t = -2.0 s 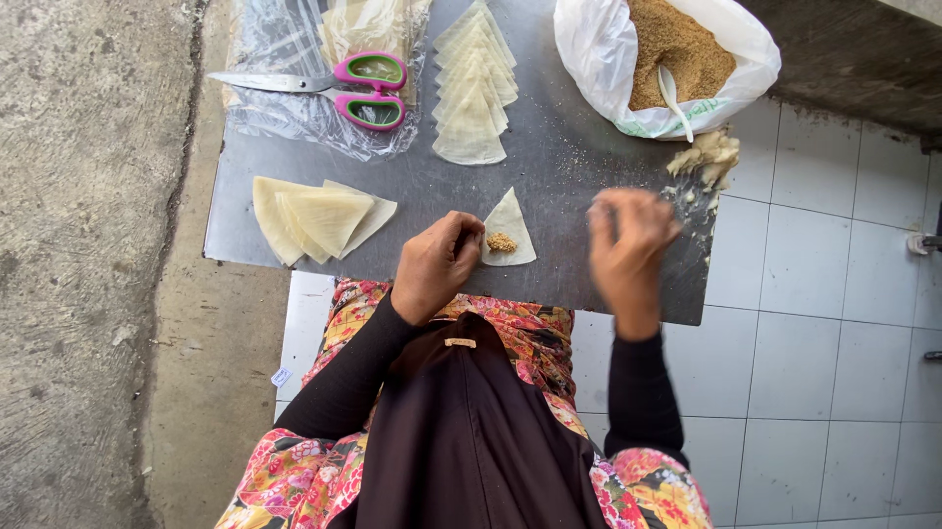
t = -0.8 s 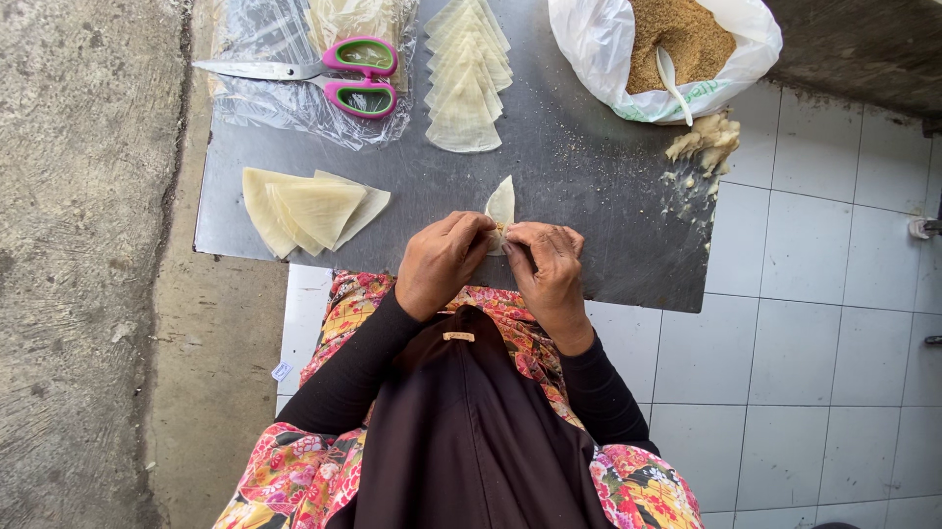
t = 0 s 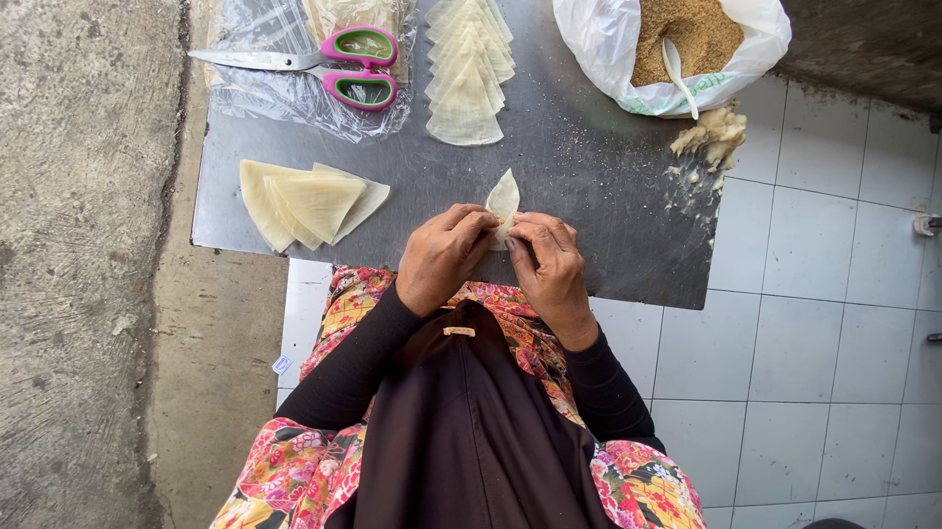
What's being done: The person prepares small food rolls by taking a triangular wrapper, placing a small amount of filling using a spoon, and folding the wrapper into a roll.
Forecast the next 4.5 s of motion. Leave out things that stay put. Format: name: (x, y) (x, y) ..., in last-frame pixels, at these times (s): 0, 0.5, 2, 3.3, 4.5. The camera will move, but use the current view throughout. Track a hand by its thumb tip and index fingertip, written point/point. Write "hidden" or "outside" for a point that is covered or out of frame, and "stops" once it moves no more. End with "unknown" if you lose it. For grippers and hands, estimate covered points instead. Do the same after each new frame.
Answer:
pale triangular pastry wrapper: (502, 215) (502, 209) (500, 204) (501, 200) (508, 189)
left hand: (492, 237)/(490, 222) (493, 240)/(494, 225) (488, 213)/(489, 196) (491, 216)/(483, 205) (493, 202)/(491, 192)
right hand: (509, 239)/(514, 230) (506, 235)/(507, 222) (511, 215)/(509, 205) (499, 224)/(503, 215) (506, 201)/(509, 191)

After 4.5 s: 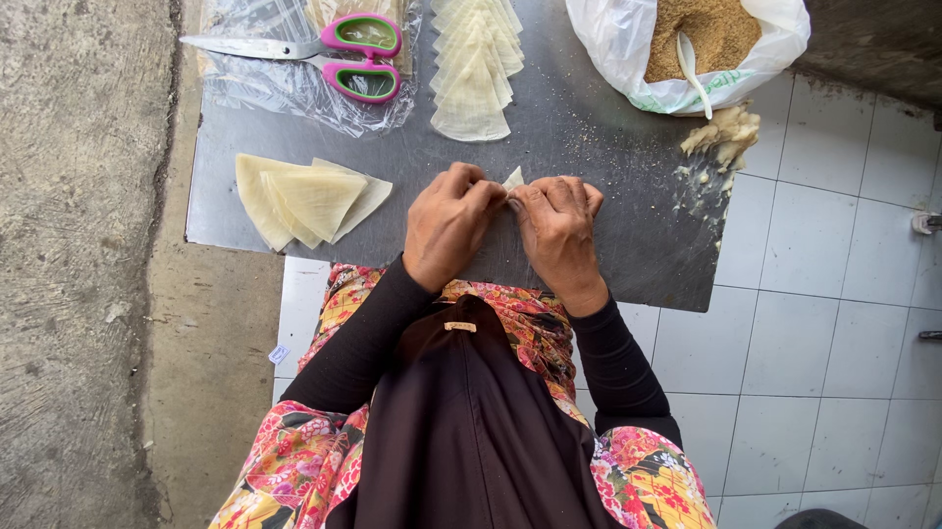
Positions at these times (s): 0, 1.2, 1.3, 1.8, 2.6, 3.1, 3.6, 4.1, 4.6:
pale triangular pastry wrapper: (512, 188) (506, 156) (508, 158) (481, 299) hidden hidden hidden hidden hidden
pale triangular pastry wrapper: (471, 115) (471, 115) (471, 115) (471, 115) (485, 188) (474, 200) stops
white plastic spoon: (692, 72) (692, 72) (692, 72) (692, 72) (692, 72) (697, 63) (693, 65) (716, 58) (706, 71)
left hand: (496, 202)/(495, 192) (472, 178)/(472, 152) (466, 174)/(467, 145) (455, 150)/(450, 119) (473, 199)/(469, 193) (461, 206)/(452, 200) (460, 212)/(450, 204) (459, 211)/(451, 205) (457, 207)/(447, 197)
right hand: (509, 200)/(513, 191) (513, 165)/(519, 152) (512, 163)/(520, 157) (497, 303)/(488, 305) (649, 198)/(647, 183) (705, 80)/(718, 80) (727, 71)/(722, 76) (726, 80)/(729, 75) (726, 85)/(726, 84)

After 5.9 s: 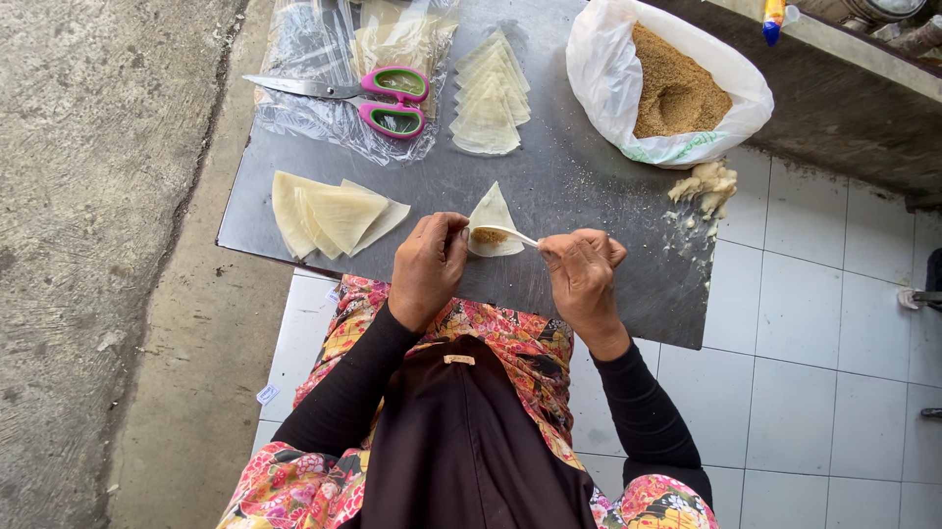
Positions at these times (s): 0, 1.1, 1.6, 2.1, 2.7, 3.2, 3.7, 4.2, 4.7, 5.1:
white plastic spoon: (509, 232) (699, 122) (681, 134) stops
left hand: (463, 232)/(461, 221) (461, 232)/(461, 223) (469, 244)/(468, 230) (477, 243)/(472, 231) (477, 245)/(480, 231) (481, 255)/(480, 237) (476, 252)/(482, 232) (479, 258)/(481, 246) (475, 244)/(474, 233) (481, 259)/(479, 247)
right hand: (539, 250)/(543, 245) (689, 154)/(710, 140) (525, 263)/(522, 246) (509, 252)/(509, 238) (495, 248)/(498, 234) (501, 259)/(493, 236) (494, 258)/(494, 234) (495, 256)/(493, 244) (497, 246)/(496, 234) (490, 257)/(491, 244)

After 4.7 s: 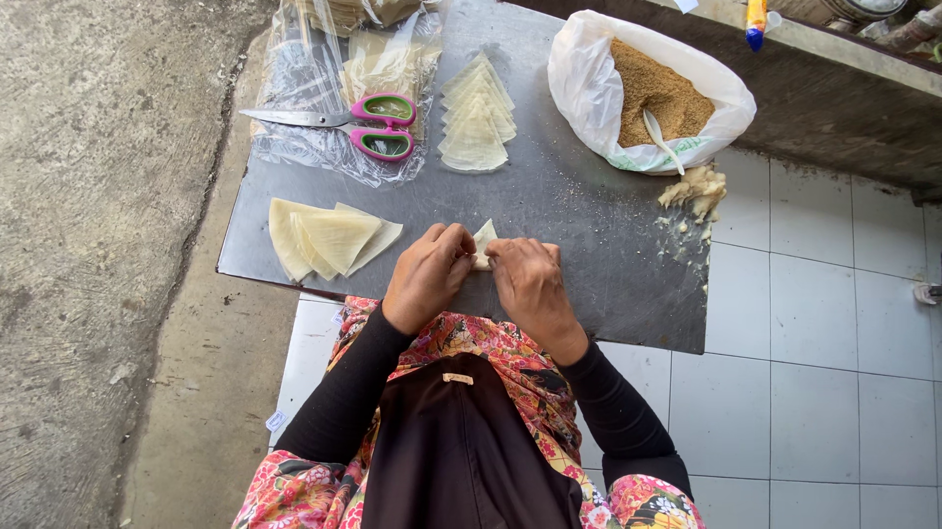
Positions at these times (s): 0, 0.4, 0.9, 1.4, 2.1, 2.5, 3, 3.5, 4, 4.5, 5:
pale triangular pastry wrapper: (483, 250) (485, 246) (487, 244) (485, 240) (486, 237) (480, 227) (490, 213) (486, 294) hidden hidden hidden
left hand: (469, 258)/(468, 247) (475, 272)/(474, 261) (478, 261)/(472, 253) (472, 259)/(469, 246) (473, 247)/(469, 237) (464, 233)/(461, 225) (466, 234)/(465, 226) (464, 229)/(462, 221) (472, 157)/(450, 154) (472, 155)/(454, 158) (475, 159)/(468, 159)
right hand: (491, 259)/(489, 247) (485, 269)/(485, 257) (486, 267)/(488, 254) (489, 256)/(489, 245) (490, 250)/(490, 237) (506, 242)/(495, 205) (504, 225)/(503, 198) (496, 305)/(497, 294) (503, 299)/(497, 295) (504, 322)/(502, 297) (493, 162)/(503, 157)

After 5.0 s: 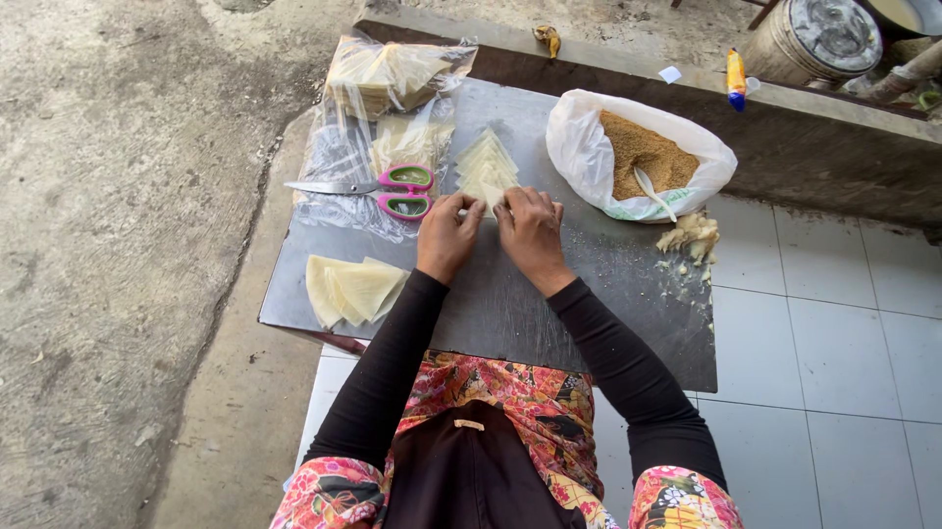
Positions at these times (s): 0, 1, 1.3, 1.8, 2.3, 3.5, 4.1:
pale triangular pastry wrapper: (487, 198) (509, 270) (508, 276) (504, 277) (499, 278) stops
white plastic spoon: (653, 194) (653, 194) (653, 194) (637, 182) (648, 179) (647, 182) (519, 277)
left hand: (481, 204)/(475, 205) (483, 242)/(473, 252) (492, 284)/(476, 279) (485, 279)/(470, 281) (477, 277)/(466, 278) (473, 272)/(465, 269) (467, 265)/(463, 257)
right hand: (497, 206)/(505, 202) (508, 297)/(503, 284) (598, 234)/(601, 229) (634, 194)/(645, 193) (652, 189)/(659, 187) (666, 189)/(660, 192) (544, 281)/(542, 277)

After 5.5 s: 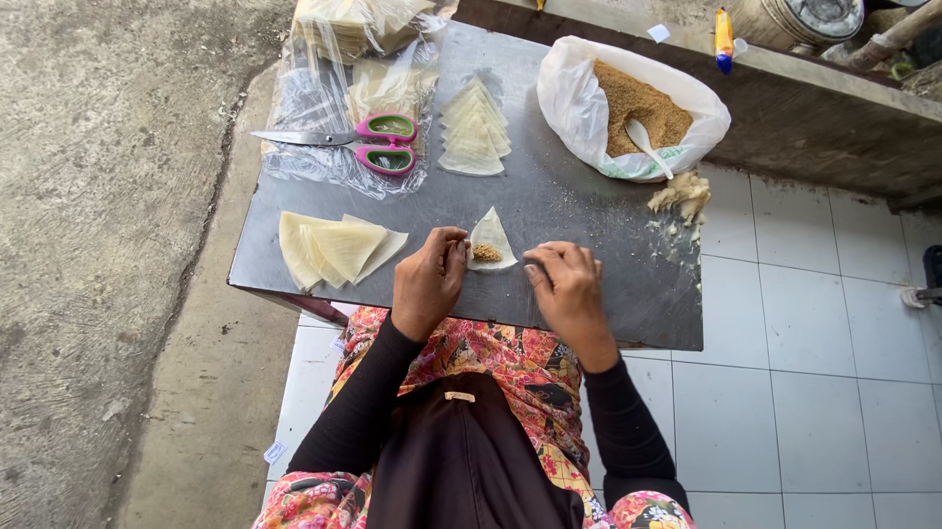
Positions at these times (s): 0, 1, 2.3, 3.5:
left hand: (463, 243)/(460, 235) (473, 253)/(469, 241) (479, 274)/(478, 253) (473, 236)/(470, 224)
right hand: (527, 268)/(529, 255) (510, 262)/(507, 251) (490, 265)/(486, 250) (494, 237)/(494, 227)

